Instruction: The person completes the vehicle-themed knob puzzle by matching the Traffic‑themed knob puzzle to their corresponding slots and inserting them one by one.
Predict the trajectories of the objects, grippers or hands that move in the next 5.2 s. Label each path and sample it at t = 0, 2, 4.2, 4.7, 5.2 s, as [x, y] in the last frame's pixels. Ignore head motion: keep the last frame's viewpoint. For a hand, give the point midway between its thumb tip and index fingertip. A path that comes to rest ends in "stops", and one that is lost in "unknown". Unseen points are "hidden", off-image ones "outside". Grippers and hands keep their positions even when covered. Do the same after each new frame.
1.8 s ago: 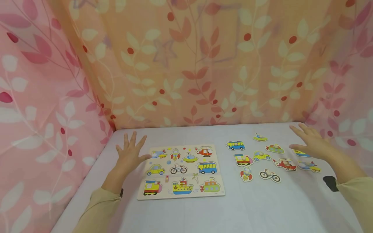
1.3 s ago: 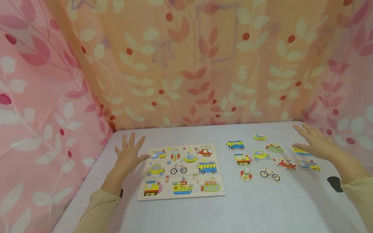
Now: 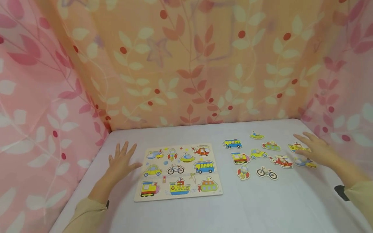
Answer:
blue and yellow aircraft puzzle piece: [305, 162] hidden hidden hidden [282, 152]
left hand: [137, 156] [142, 183] unknown

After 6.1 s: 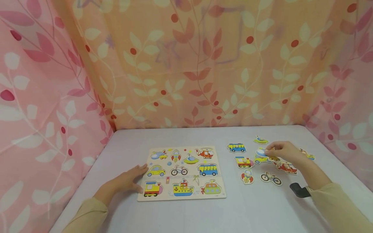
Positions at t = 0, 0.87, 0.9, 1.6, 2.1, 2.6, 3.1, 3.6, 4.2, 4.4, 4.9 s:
blue and yellow aircraft puzzle piece: [267, 154] [250, 154] [249, 153] [235, 153] [229, 152] [220, 151] [206, 152] [194, 153] [181, 154] [177, 154] [166, 155]
right hand: [265, 153] [249, 153] [248, 153] [234, 152] [227, 151] [218, 149] [205, 151] [193, 152] [179, 153] [174, 153] [163, 153]

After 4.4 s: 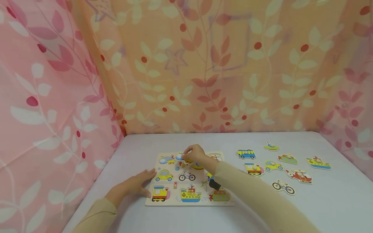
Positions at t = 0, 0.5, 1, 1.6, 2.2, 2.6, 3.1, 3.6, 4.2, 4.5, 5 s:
blue and yellow aircraft puzzle piece: [184, 158] [174, 159] [169, 160] stops
right hand: [182, 157] [171, 157] [167, 159] [166, 162] [165, 162] [165, 162] [172, 154] [189, 153] [212, 150] [224, 151] [243, 155]

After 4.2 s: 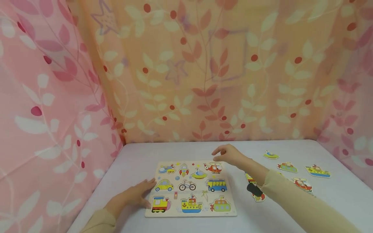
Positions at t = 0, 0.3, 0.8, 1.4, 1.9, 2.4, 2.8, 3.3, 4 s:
rocket puzzle piece: [259, 196] [259, 196] [259, 196] [259, 196] [259, 196] [259, 196] [258, 193] [258, 193] [248, 180]
right hand: [212, 158] [224, 158] [243, 162] [255, 175] [258, 186] [258, 192] [258, 194] [258, 193] [248, 181]

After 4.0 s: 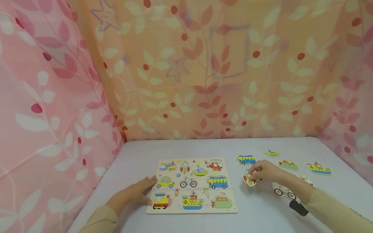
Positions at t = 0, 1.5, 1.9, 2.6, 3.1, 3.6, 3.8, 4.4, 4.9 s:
rocket puzzle piece: [249, 178] [219, 165] [211, 166] [201, 163] [196, 164] [190, 165] [188, 166] [185, 168] [184, 168]
right hand: [249, 179] [220, 166] [211, 165] [201, 163] [195, 164] [190, 165] [188, 165] [184, 167] [184, 168]

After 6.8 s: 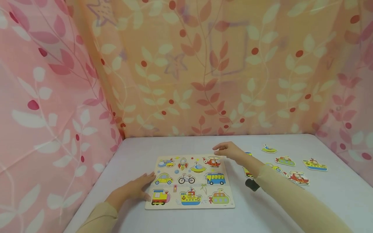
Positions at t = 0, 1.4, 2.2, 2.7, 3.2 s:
right hand: [213, 152] [242, 152] [256, 151] [265, 148] [272, 146]

